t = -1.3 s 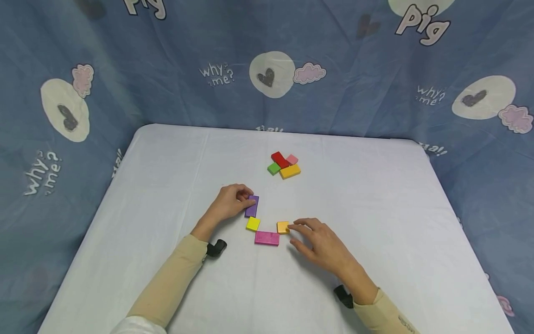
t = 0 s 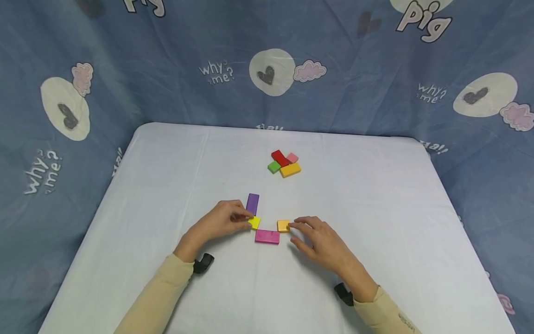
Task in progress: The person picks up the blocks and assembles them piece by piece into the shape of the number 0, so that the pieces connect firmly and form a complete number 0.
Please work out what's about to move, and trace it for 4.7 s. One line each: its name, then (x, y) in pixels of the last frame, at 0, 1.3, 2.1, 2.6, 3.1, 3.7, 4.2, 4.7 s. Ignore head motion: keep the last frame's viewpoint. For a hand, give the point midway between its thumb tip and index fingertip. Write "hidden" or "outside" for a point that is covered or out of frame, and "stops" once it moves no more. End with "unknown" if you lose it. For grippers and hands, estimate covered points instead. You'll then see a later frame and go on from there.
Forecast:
left hand: (245, 222) (243, 222) (242, 216) (240, 203) (238, 208) (243, 214) (247, 221) (245, 223)
right hand: (282, 233) (282, 233) (284, 232) (301, 201) (291, 175) (285, 168) stops

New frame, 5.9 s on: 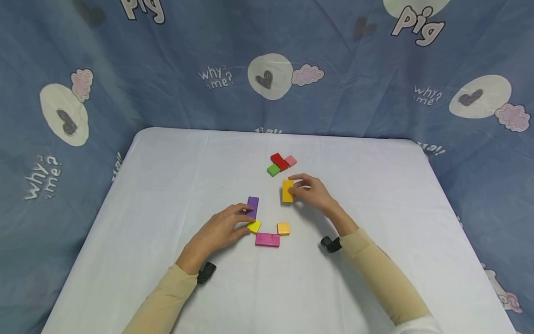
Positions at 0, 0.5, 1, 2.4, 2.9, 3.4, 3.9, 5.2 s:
orange rectangular block: (288, 191) (287, 202) (287, 205) (284, 209) stops
right hand: (281, 184) (279, 194) (280, 198) (276, 203) (283, 226) (280, 226) (280, 229) (285, 213)

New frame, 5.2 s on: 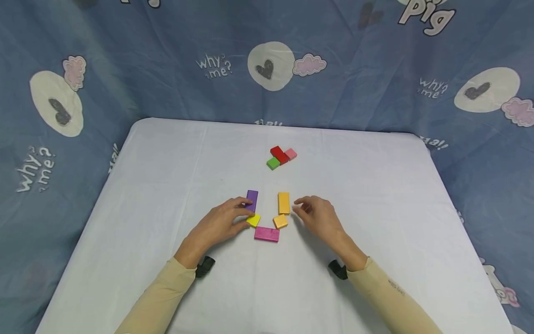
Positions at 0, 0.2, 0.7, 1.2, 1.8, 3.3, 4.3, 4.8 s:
left hand: (244, 221) (244, 220) (246, 219) (247, 220) (245, 203) (237, 213) (248, 219) (247, 219)
right hand: (285, 207) (279, 200) (277, 203) (278, 202) (280, 205) (285, 218) (275, 223) (277, 222)

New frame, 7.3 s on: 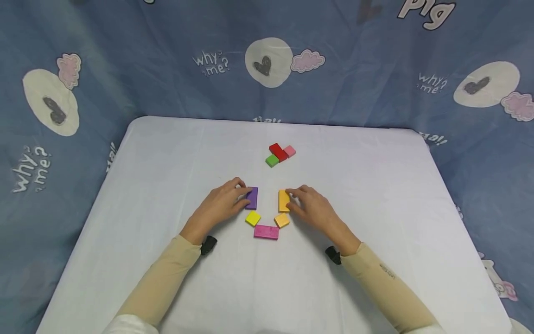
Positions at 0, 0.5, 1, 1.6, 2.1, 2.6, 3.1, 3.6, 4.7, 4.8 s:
green square block: (272, 161) (272, 161) (272, 161) (272, 161) (272, 161) (272, 161) (272, 159) (265, 160) (261, 180) (261, 181)
left hand: (243, 196) (244, 199) (242, 197) (238, 206) (246, 171) (263, 162) (265, 161) (264, 161) (256, 177) (257, 178)
right hand: (279, 199) (278, 200) (281, 196) (283, 204) (286, 173) (289, 175) (290, 175) (279, 200) (277, 220) (277, 220)

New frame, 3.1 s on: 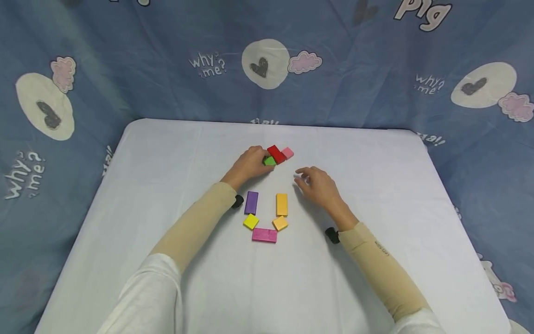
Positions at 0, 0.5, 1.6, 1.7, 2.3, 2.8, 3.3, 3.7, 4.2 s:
green square block: (270, 161) (262, 162) (259, 183) stops
left hand: (263, 163) (261, 162) (254, 179) (254, 180) (254, 180) (254, 182) (251, 179) (240, 208) (245, 221)
right hand: (287, 177) (277, 202) (275, 222) stops

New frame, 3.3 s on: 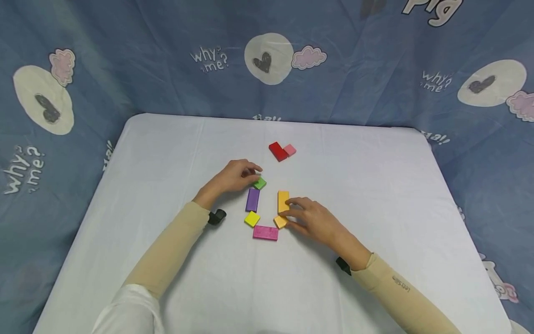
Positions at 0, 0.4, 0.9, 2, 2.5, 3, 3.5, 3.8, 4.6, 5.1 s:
light pink square block: (290, 149) (290, 149) (290, 149) (290, 149) (289, 149) (291, 150) (292, 153) (293, 157) (281, 178) (280, 181)
left hand: (253, 176) (241, 206) (246, 219) unknown
right hand: (276, 221) (277, 221) (276, 221) (288, 155) (281, 146) (280, 150) (283, 151) (285, 153) (274, 173) (272, 177)

